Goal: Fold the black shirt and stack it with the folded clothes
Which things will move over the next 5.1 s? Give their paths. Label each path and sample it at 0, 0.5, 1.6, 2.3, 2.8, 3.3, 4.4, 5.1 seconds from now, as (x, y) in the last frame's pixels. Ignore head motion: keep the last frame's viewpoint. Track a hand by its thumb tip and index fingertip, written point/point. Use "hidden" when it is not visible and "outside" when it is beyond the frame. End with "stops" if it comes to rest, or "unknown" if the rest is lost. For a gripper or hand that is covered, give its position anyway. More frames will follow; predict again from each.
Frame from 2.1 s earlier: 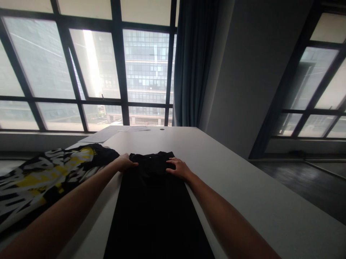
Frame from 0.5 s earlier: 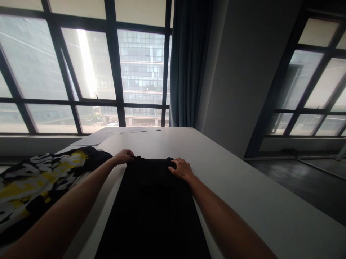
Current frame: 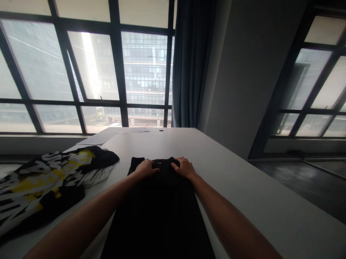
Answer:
plain black shirt: (158, 204) (155, 204) (151, 199) (154, 191) (152, 193) (152, 198) (151, 207) (148, 195)
left hand: (159, 168)/(155, 166) (146, 164)/(146, 161) (150, 178)/(144, 168) (135, 203)/(139, 188) (131, 230)/(132, 231) (127, 257)/(128, 255) outside/(103, 253) (110, 194)/(116, 185)
right hand: (172, 164)/(174, 160) (174, 162)/(175, 157) (156, 179)/(159, 169) (175, 183)/(174, 174) (174, 211)/(172, 205) (188, 251)/(178, 234) (204, 235)/(189, 221) (181, 182)/(181, 178)

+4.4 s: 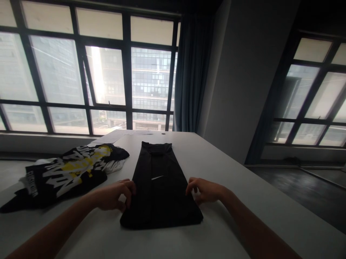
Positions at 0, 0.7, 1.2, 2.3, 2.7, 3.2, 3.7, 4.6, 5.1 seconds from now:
plain black shirt: (159, 184) (157, 177) (157, 178) (157, 176) (158, 177) (159, 176) (161, 186) (159, 185) (158, 187)
left hand: (126, 213)/(128, 210) (133, 171)/(133, 169) (134, 185)/(137, 176) (146, 199)/(152, 185) (133, 184)/(137, 175) (132, 188)/(137, 187) (133, 169)/(135, 174) (157, 196)/(159, 184) (150, 189)/(142, 176)
right hand: (196, 204)/(186, 196) (181, 168)/(181, 168) (183, 184)/(180, 180) (170, 194)/(168, 180) (182, 184)/(179, 176) (189, 184)/(183, 184) (188, 166)/(186, 170) (164, 190)/(162, 176) (164, 190)/(170, 176)

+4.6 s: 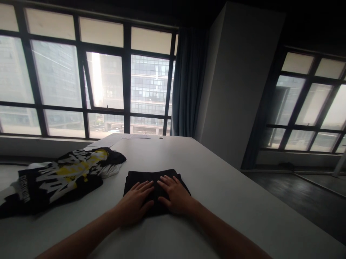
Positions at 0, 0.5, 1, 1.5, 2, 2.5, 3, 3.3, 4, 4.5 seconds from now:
plain black shirt: (156, 190) (155, 192) (156, 190) (171, 184) (158, 202) (144, 211) (157, 194) (160, 191) (214, 172) (226, 173)
left hand: (153, 201)/(155, 189) (146, 194)/(139, 181) (146, 192)/(136, 180) (144, 190)/(143, 182) (153, 203)/(153, 187) (147, 197)/(144, 183) (147, 198)/(145, 180) (152, 211)/(157, 194) (135, 200)/(129, 184) (128, 182)/(127, 179)
right hand: (160, 195)/(159, 181) (161, 195)/(166, 181) (161, 190)/(163, 179) (171, 194)/(171, 185) (160, 193)/(165, 182) (156, 197)/(156, 184) (166, 192)/(166, 181) (162, 200)/(160, 187) (208, 175)/(216, 173) (216, 168)/(224, 168)

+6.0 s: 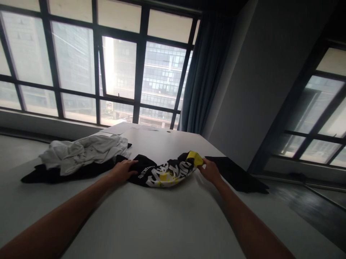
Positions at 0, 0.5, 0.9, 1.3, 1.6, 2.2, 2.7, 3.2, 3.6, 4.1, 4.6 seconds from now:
black shirt with yellow and white print: (165, 171) (166, 154) (165, 176) (164, 173) (164, 170) (164, 187) (164, 190) (168, 187) (161, 183) (163, 168) (167, 166)
left hand: (136, 172)/(138, 162) (121, 143)/(118, 142) (125, 184)/(133, 170) (125, 159)/(126, 160) (119, 136)/(124, 142) (125, 192)/(129, 168) (125, 155)/(129, 156) (148, 161)/(144, 157) (144, 166)/(140, 154) (148, 154)/(144, 149) (126, 175)/(130, 168)
right hand: (199, 166)/(198, 164) (214, 151)/(213, 151) (206, 175)/(204, 173) (201, 176)/(199, 175) (213, 154)/(209, 158) (191, 178)/(188, 170) (201, 183)/(202, 178) (197, 168)/(198, 166) (182, 162)/(186, 158) (184, 154)/(187, 152) (199, 187)/(200, 181)

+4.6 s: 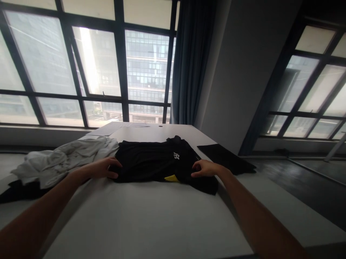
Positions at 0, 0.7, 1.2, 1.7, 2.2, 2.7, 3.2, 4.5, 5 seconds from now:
black shirt with yellow and white print: (158, 162) (156, 164) (155, 159) (157, 165) (158, 162) (159, 162) (156, 163) (159, 177) (160, 176)
left hand: (117, 177)/(121, 169) (111, 169)/(112, 169) (105, 168)/(108, 168) (105, 166)/(108, 164) (110, 173)/(113, 166) (104, 157)/(103, 154) (108, 170)/(112, 161) (98, 184)/(108, 174) (109, 181)/(111, 177)
right hand: (192, 177)/(193, 171) (202, 176)/(197, 171) (210, 167)/(214, 164) (201, 153)/(200, 152) (202, 175)/(204, 169) (211, 163)/(211, 165) (208, 180)/(206, 172) (210, 176)/(213, 176) (207, 165)/(209, 164)

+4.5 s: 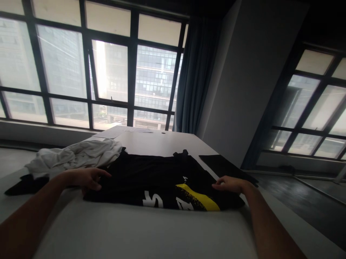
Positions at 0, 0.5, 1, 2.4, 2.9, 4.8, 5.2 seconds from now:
black shirt with yellow and white print: (161, 183) (161, 182) (158, 184) (159, 169) (160, 174) (161, 173) (164, 178)
left hand: (102, 184)/(112, 175) (112, 182)/(114, 178) (111, 182)/(107, 183) (124, 172)/(122, 168) (118, 175)/(115, 176) unknown
right hand: (211, 185)/(215, 186) (209, 175)/(211, 174) (199, 177)/(204, 176) (192, 175)/(199, 170) (201, 179)/(202, 178) (217, 180)/(217, 178) (228, 190)/(228, 185)

